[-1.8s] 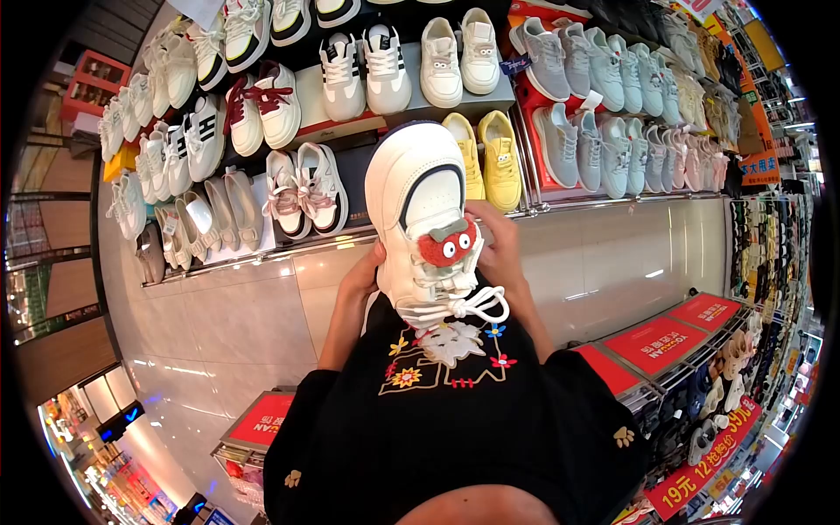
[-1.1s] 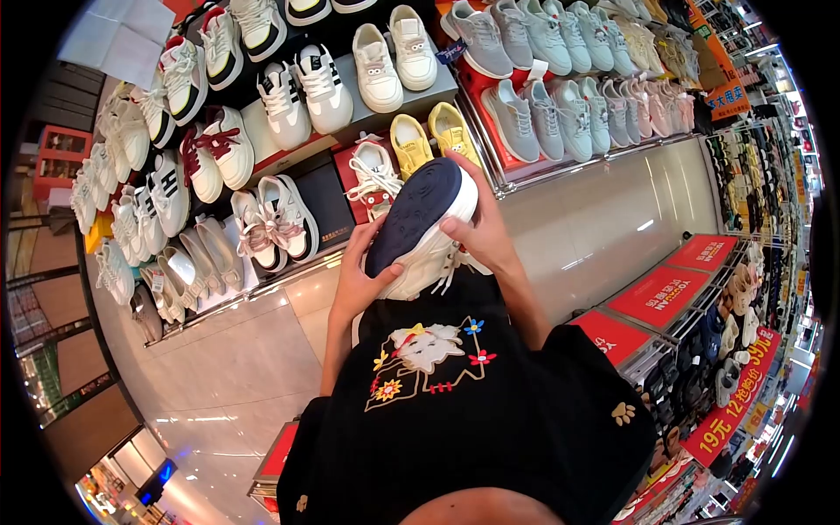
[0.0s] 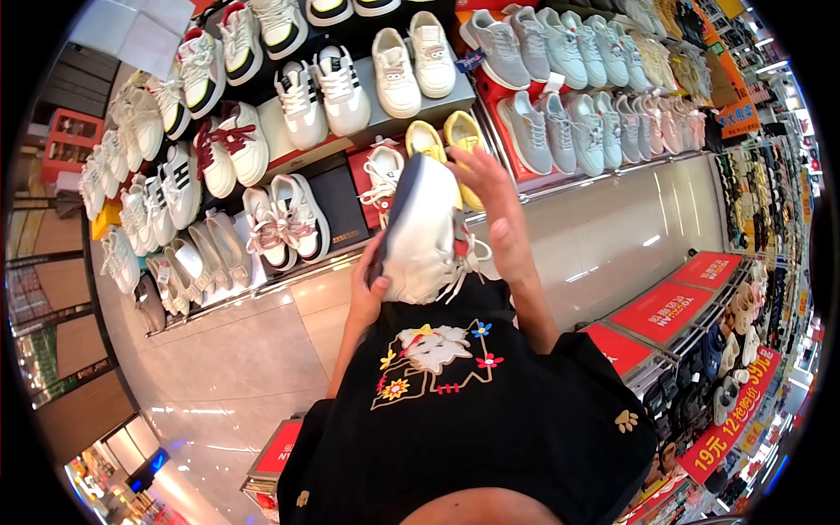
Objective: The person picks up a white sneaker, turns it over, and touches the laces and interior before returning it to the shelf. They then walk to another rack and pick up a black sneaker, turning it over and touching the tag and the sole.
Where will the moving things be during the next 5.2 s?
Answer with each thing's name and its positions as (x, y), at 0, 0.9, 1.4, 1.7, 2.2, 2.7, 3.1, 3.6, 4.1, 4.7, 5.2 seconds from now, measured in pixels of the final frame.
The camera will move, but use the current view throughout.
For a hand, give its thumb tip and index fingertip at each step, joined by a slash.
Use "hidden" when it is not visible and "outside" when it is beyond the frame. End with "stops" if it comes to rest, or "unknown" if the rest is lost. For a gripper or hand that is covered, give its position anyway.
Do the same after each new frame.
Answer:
white sneaker with red strawberry charm: (423, 234) (344, 209) (345, 201) (343, 204) (347, 231) (359, 280) (350, 270) (337, 210) (345, 202) stops
left hand: (385, 281)/(381, 236) (316, 250)/(356, 219) (323, 247)/(351, 212) (320, 250)/(349, 214) (332, 259)/(359, 237) (316, 259)/(319, 240) (328, 256)/(326, 241) (328, 291)/(322, 282) (325, 289)/(321, 279) (333, 287)/(329, 277) (334, 291)/(330, 280)
right hand: (500, 228)/(477, 148) (401, 257)/(387, 267) (401, 251)/(399, 265) (407, 248)/(412, 263) (397, 259)/(385, 255) (370, 242)/(363, 230) (334, 260)/(345, 231) (319, 205)/(332, 190) (326, 197)/(338, 181) (375, 189)/(381, 176) (368, 186)/(371, 172)

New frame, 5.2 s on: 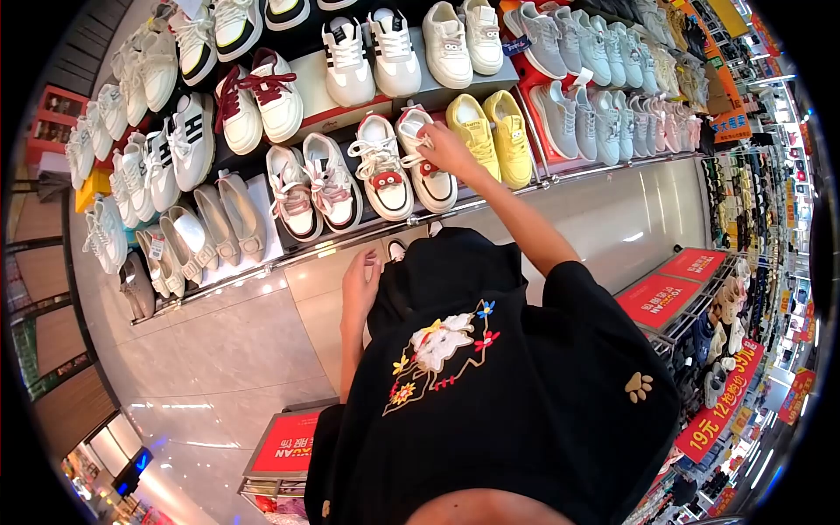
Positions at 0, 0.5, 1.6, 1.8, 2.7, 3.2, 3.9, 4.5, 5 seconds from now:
white sneaker with red strawberry charm: (382, 168) (382, 168) (382, 168) (382, 168) (382, 168) (382, 168) (382, 164) (387, 173) (382, 217)
left hand: (378, 261)/(373, 249) (414, 220)/(403, 201) (431, 218)/(401, 206) (433, 217)/(403, 198) (432, 222)/(403, 199) (410, 236)/(400, 210) (344, 267)/(343, 249) (337, 270)/(336, 252) (340, 225)/(355, 213)
right hand: (420, 150)/(424, 136) (453, 205)/(452, 186) (463, 227)/(443, 204) (468, 222)/(449, 201) (461, 215)/(445, 194) (433, 212)/(432, 188) (372, 200)/(401, 166) (370, 205)/(411, 174) (388, 277)/(414, 225)

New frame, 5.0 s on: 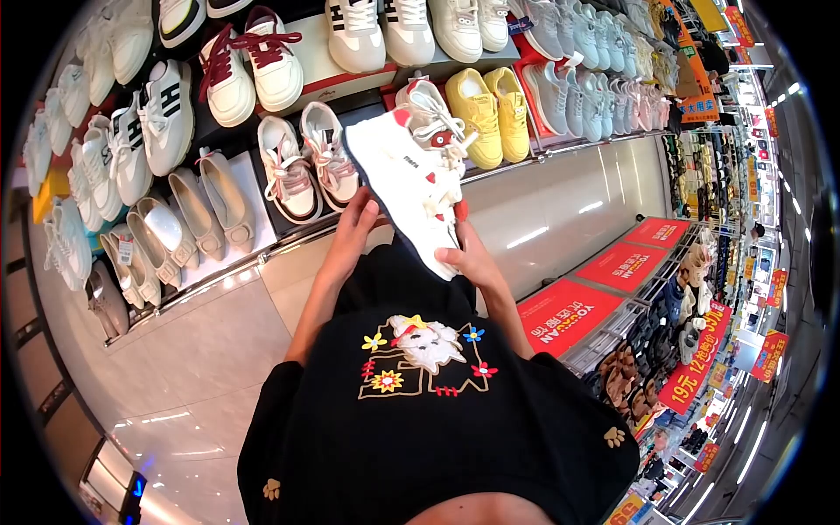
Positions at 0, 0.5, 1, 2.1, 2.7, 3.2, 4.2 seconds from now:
white sneaker with red strawberry charm: (407, 190) (375, 131) (392, 5) (357, 71) (356, 117) (348, 130) (445, 77)
left hand: (372, 200)/(379, 187) (376, 168)/(352, 142) (363, 65)/(353, 28) (225, 124)/(300, 42) (238, 162)/(299, 73) (222, 202)/(285, 97) (450, 211)/(273, 100)
right hand: (433, 254)/(442, 198) (469, 165)/(469, 130) (596, 70)/(580, 39) (616, 325)/(594, 280) (572, 254)/(532, 231) (547, 283)/(510, 259) (740, 90)/(696, 21)

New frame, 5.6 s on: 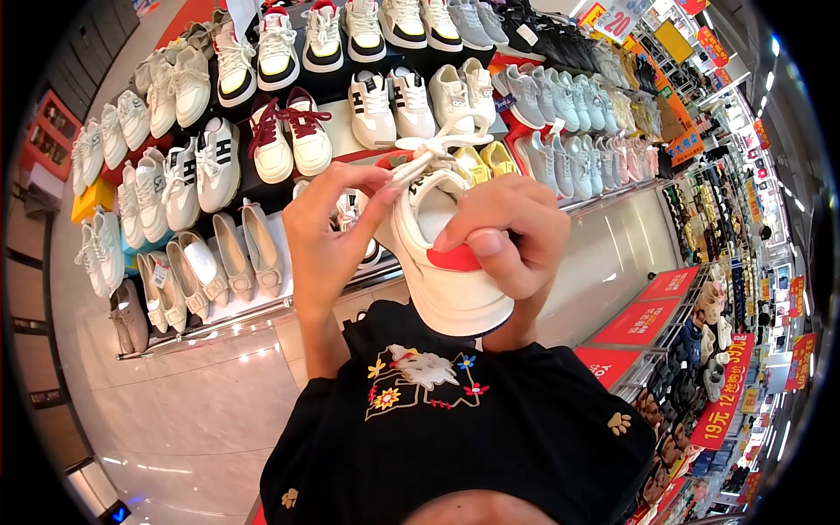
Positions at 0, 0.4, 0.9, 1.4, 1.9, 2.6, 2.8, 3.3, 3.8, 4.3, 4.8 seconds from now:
white sneaker with red strawberry charm: (440, 236) (431, 241) (455, 177) (488, 171) (338, 113) (394, 260) (405, 251) (401, 206) stops
left hand: (395, 196)/(379, 177) (354, 173)/(347, 165) (377, 195)/(362, 149) (446, 212)/(438, 129) (375, 183)/(325, 135) (372, 269)/(389, 267) (378, 267)/(393, 269) (377, 300)/(373, 293) (374, 302)/(369, 292) (366, 298)/(361, 287) (386, 312)/(384, 300)
right hand: (462, 237)/(448, 234) (474, 243)/(452, 244) (568, 113)/(534, 131) (611, 130)/(594, 137) (543, 116)/(542, 94) (413, 300)/(422, 270) (421, 289)/(433, 266) (402, 240)/(428, 210) (395, 239)/(420, 210) (415, 257)/(422, 239) (436, 290)/(434, 286)

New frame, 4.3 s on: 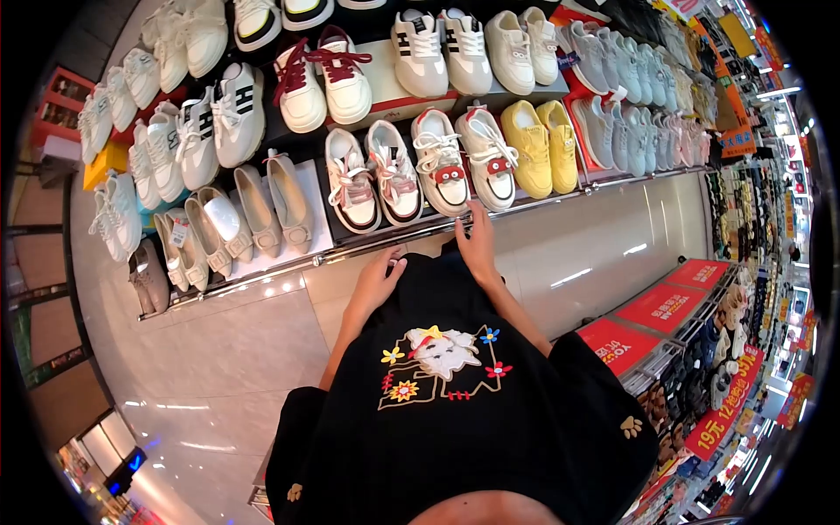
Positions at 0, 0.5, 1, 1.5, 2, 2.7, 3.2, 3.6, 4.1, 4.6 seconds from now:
left hand: (404, 263)/(399, 250) (425, 280)/(423, 266) (441, 284)/(438, 271) (537, 281)/(529, 268) (588, 285)/(580, 273) (584, 275)/(573, 263) (541, 234)/(531, 223) (498, 213)/(489, 193) (477, 224)/(468, 195) (484, 211)/(466, 191)
right hand: (460, 221)/(470, 202) (479, 260)/(478, 255) (496, 263)/(493, 256) (564, 262)/(560, 255) (600, 257)/(595, 251) (592, 236)/(587, 230) (557, 208)/(553, 202) (515, 200)/(512, 187) (501, 214)/(504, 193) (506, 190)/(503, 177)

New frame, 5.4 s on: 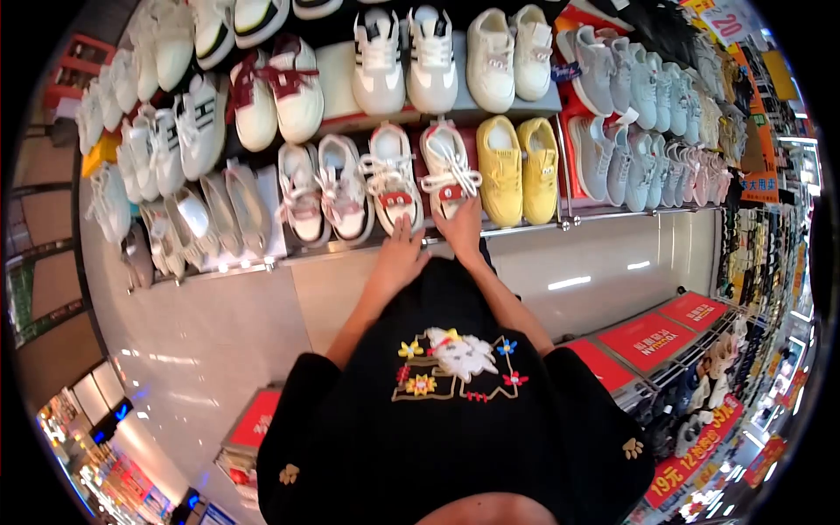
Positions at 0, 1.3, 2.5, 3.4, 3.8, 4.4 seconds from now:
white sneaker with red strawberry charm: (449, 173) outside (417, 158) (450, 157) (423, 131) (472, 127)
left hand: (427, 255)/(420, 230) (445, 39)/(425, 14) (340, 161)/(395, 115) (333, 138)/(415, 81) (478, 185)/(374, 114) (496, 177)/(319, 193)
right hand: (438, 212)/(470, 190) (679, 78)/(662, 44) (518, 417)/(519, 389) (581, 348)/(553, 317) (663, 272)/(652, 227) (622, 299)/(638, 157)

